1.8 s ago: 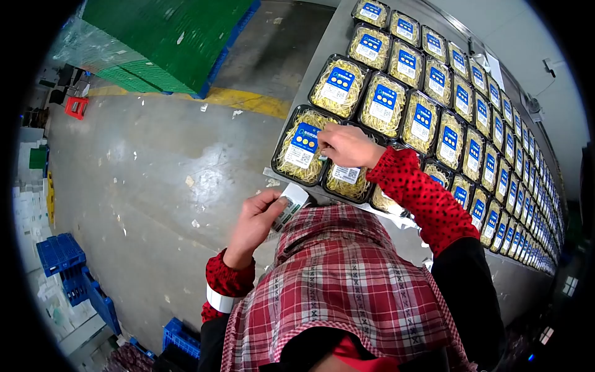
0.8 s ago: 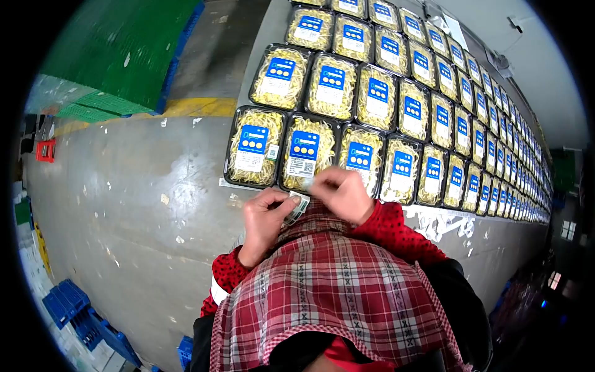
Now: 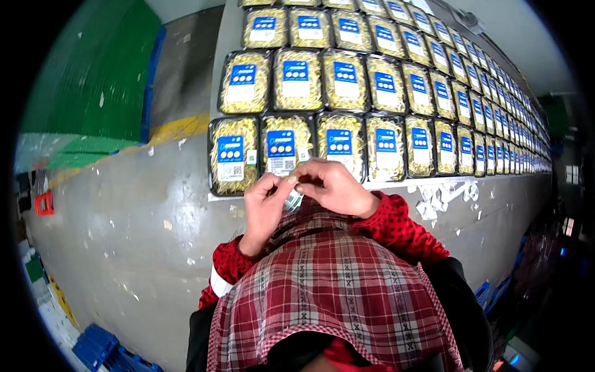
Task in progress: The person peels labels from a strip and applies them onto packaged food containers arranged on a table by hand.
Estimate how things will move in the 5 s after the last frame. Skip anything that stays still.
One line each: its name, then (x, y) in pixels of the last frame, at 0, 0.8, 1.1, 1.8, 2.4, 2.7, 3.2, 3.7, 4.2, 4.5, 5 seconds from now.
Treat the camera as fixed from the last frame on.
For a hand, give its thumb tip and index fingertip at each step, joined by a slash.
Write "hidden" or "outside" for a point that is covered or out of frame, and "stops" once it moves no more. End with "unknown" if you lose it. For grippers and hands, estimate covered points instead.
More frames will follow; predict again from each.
strip of green-and-white labels: (293, 198) (346, 192) (341, 190) (345, 185) (324, 163) (315, 158) (284, 156) (262, 143) (284, 132) (289, 114) (285, 110)
left hand: (290, 182)/(286, 188) (350, 180)/(347, 180) (341, 183)/(340, 181) (345, 172)/(340, 176) (318, 155)/(318, 153) (309, 145)/(307, 151) (281, 146)/(281, 150) (254, 132)/(252, 133) (281, 119)/(278, 121) (286, 103)/(284, 101) (274, 88)/(276, 99)
right hand: (302, 186)/(295, 175) (357, 177)/(348, 172) (371, 146)/(369, 144) (355, 167)/(350, 165) (317, 81)/(325, 79) (315, 121)/(310, 118) (271, 82)/(271, 84) (261, 93)/(260, 85) (288, 28)/(287, 30) (280, 28)/(284, 28) (289, 84)/(279, 82)

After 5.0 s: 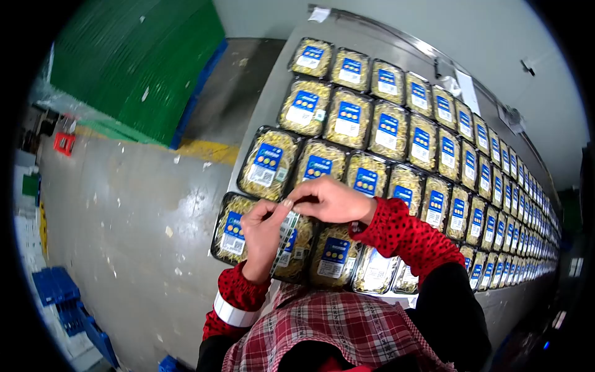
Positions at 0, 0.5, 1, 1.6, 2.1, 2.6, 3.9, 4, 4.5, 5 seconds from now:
strip of green-and-white labels: (287, 231) (332, 234) (326, 235) (365, 241) (370, 245) (379, 252) (362, 256) (363, 257) (392, 264) (405, 264)
small QR sticker: hidden hidden hidden (382, 201) (402, 137) stops
left hand: (286, 203)/(284, 214) (333, 218)/(331, 218) (328, 216)/(324, 212) (368, 225)/(364, 221) (372, 228)/(371, 222) (382, 235)/(379, 233) (366, 243)/(364, 238) (368, 241)/(366, 237) (396, 254)/(390, 254) (410, 251)/(406, 250)
right hand: (297, 210)/(290, 202) (369, 125)/(369, 126) (367, 123)/(379, 125) (388, 193)/(384, 192) (407, 137)/(413, 135) (396, 237)/(394, 232) (384, 197)/(392, 197) (381, 221)/(380, 216) (422, 209)/(421, 210) (416, 252)/(415, 247)

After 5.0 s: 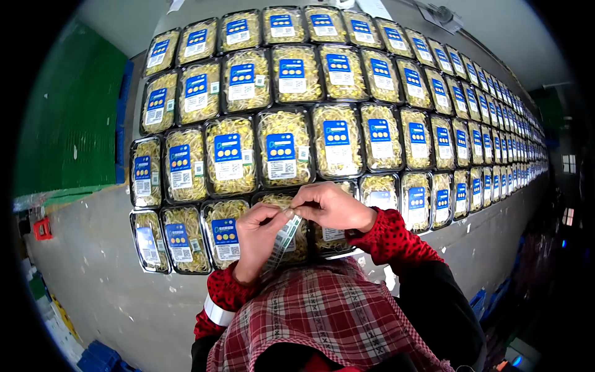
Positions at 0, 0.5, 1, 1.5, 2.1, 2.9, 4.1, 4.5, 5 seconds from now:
strip of green-and-white labels: (286, 232) (314, 226) (327, 231) (327, 243) (326, 286) (326, 293) (344, 301) (357, 285) (319, 299)
left hand: (289, 213)/(285, 213) (316, 212)/(313, 207) (329, 216)/(325, 214) (326, 232)/(322, 227) (326, 280)/(323, 277) (325, 285)/(321, 281) (343, 295)/(338, 294) (358, 283)/(354, 282) (319, 296)/(317, 296)
right hand: (298, 213)/(294, 206) (356, 141)/(361, 142) (343, 219)/(341, 213) (395, 141)/(402, 143) (336, 278)/(334, 272) (332, 283)/(329, 279) (355, 291)/(354, 287) (399, 212)/(400, 209) (329, 280)/(323, 277)

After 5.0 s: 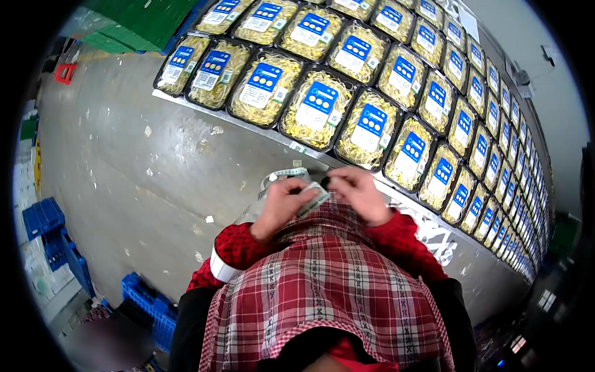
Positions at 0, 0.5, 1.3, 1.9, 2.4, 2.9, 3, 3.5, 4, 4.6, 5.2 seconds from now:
strip of green-and-white labels: (312, 198) (271, 201) (262, 193) (259, 192) (256, 192) (253, 195) (250, 196) (251, 213) (253, 229) (306, 279) (295, 278)
left hand: (316, 192)/(312, 194) (270, 191)/(270, 195) (261, 186)/(261, 190) (256, 186)/(258, 188) (254, 185)/(255, 190) (248, 189)/(250, 190) (246, 191)/(249, 192) unknown
right hand: (336, 181)/(330, 178) (295, 156)/(296, 144) (291, 158)/(291, 157) (293, 154)/(292, 150) (290, 149)/(293, 146) (293, 151)/(292, 145) (298, 154)/(298, 150) (304, 157)/(299, 148) (298, 167)/(300, 160) (301, 163)/(300, 158) (374, 209)/(373, 211)

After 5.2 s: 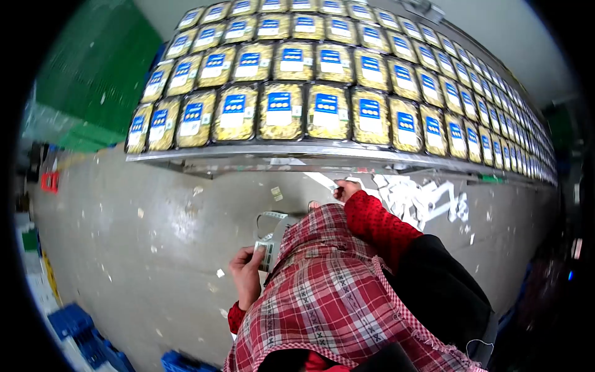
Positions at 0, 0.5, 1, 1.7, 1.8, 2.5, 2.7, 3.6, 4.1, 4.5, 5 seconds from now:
strip of green-and-white labels: (264, 255) (291, 230) (381, 186) (411, 150) (405, 150) (390, 143) (396, 135) (416, 145) (430, 145) (438, 146) (448, 149)
small QR sticker: hidden hidden hidden hidden hidden hidden hidden hidden (438, 138) (443, 139) (461, 124)
left hand: (260, 248)/(262, 249) (289, 220)/(289, 222) (379, 179)/(377, 184) (411, 149)/(408, 146) (405, 150)/(401, 148) (389, 137)/(387, 138) (393, 128)/(389, 132) (417, 138)/(416, 138) (430, 141)/(426, 143) (438, 140)/(436, 139) (447, 146)/(444, 146)
right hand: (335, 180)/(336, 183) (402, 176)/(401, 182) (430, 186)/(428, 186) (417, 146)/(413, 141) (411, 147)/(408, 141) (387, 121)/(394, 122) (403, 126)/(402, 126) (419, 131)/(424, 135) (440, 140)/(441, 140) (444, 137)/(448, 141) (461, 141)/(461, 139)

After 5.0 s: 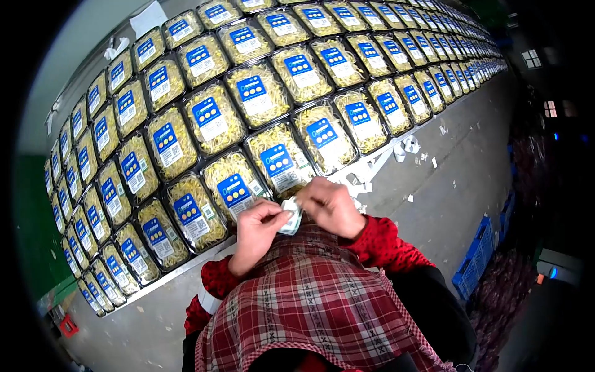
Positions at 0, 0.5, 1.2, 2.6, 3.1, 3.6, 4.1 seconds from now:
strip of green-and-white labels: (290, 218) (298, 201) (334, 182) (384, 145) (389, 141) (397, 142) (394, 133)
small QR sticker: (297, 200) (343, 135) (351, 131) hidden hidden hidden hidden
left hand: (287, 214)/(283, 214) (295, 200)/(291, 198) (331, 182)/(326, 182) (381, 137)/(378, 138) (387, 131)/(384, 131) (393, 131)/(389, 134) (395, 135)/(393, 133)
right hand: (307, 193)/(306, 189) (343, 135)/(353, 133) (371, 136)/(370, 137) (402, 104)/(409, 105) (402, 104)/(407, 105) (407, 132)/(408, 125) (423, 98)/(424, 99)

